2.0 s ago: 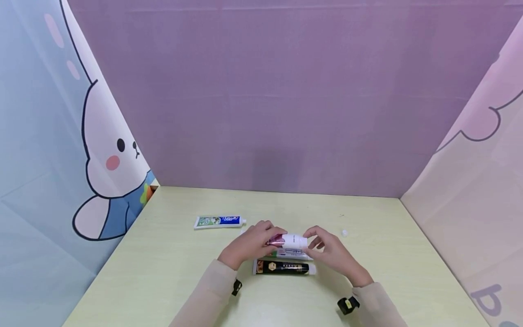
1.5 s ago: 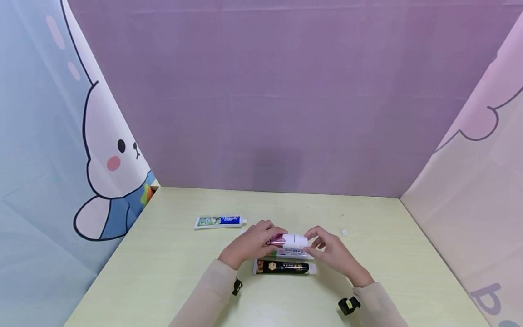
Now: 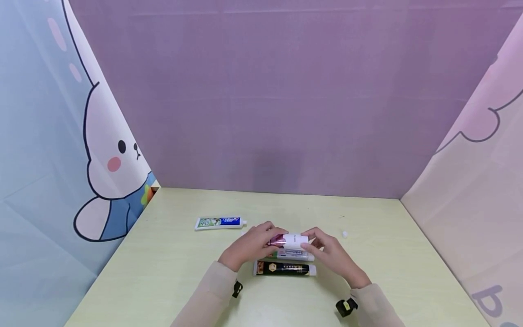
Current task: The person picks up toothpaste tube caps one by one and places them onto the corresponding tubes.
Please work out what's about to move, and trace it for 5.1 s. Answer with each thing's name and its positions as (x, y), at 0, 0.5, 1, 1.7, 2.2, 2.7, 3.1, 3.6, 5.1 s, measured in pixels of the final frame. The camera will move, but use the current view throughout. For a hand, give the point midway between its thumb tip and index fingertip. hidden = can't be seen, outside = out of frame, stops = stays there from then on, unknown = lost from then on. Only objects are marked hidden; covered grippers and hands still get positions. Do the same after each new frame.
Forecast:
left hand: (283, 243) (283, 242) (284, 239) (266, 237) stops
right hand: (301, 243) (303, 244) (302, 240) (311, 238) (310, 237) (309, 237) (310, 239) stops

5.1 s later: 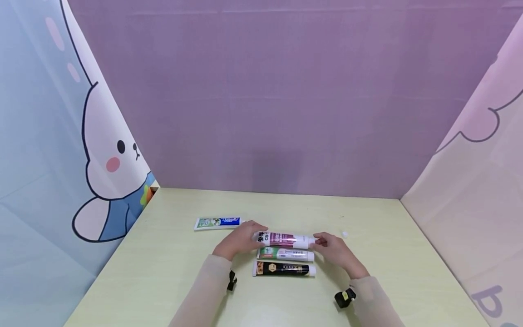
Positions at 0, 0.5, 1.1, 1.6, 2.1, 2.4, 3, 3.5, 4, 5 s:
blue and green toothpaste tube: (219, 223) (219, 223) (220, 222) (220, 223) (221, 223) (220, 222) (226, 220) (235, 222) (244, 225) (257, 231)
left hand: (265, 238) (250, 228) (229, 222) (225, 224) (224, 223) (225, 223) (229, 221) (240, 222) (249, 225) (262, 231)
right hand: (311, 242) (316, 241) (323, 241) (324, 241) (325, 241) (327, 241) (332, 239) (339, 232) (343, 231) (343, 236)

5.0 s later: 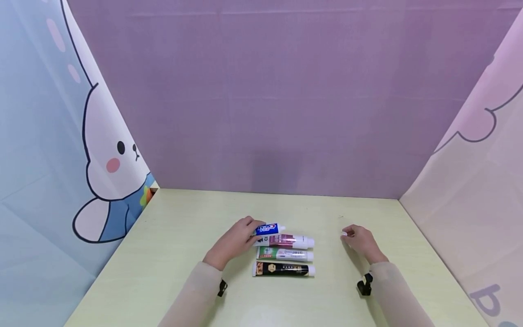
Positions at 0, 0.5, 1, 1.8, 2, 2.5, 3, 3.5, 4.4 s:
blue and green toothpaste tube: (257, 231) (258, 231) (260, 234) (267, 237) (267, 238) (271, 240) stops
small white toothpaste cap: (344, 233) (344, 234) (340, 235) (322, 238) (315, 240) (307, 242) stops
left hand: (261, 231) (263, 233) (265, 235) (271, 238) (273, 239) (276, 241) stops
right hand: (342, 236) (342, 236) (337, 236) (318, 239) (312, 241) (305, 246) (302, 245) stops

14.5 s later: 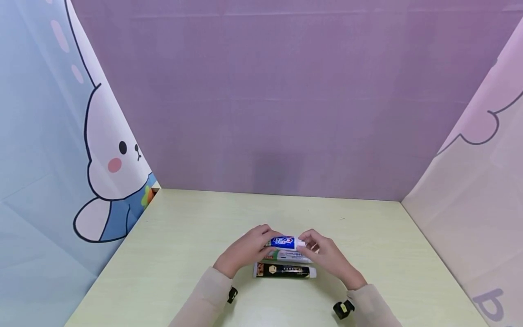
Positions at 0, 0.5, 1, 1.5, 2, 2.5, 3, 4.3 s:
blue and green toothpaste tube: (272, 243) (272, 242) (272, 241) (277, 240) (279, 235) (280, 233) (281, 229) (283, 228)
small white toothpaste cap: (303, 244) (302, 244) (303, 243) (307, 241) (310, 237) (310, 233) stops
left hand: (278, 244) (277, 244) (277, 242) (271, 240) (263, 238) (263, 235) (265, 230) (267, 227)
right hand: (298, 245) (298, 248) (299, 246) (304, 244) (308, 242) (307, 235) stops

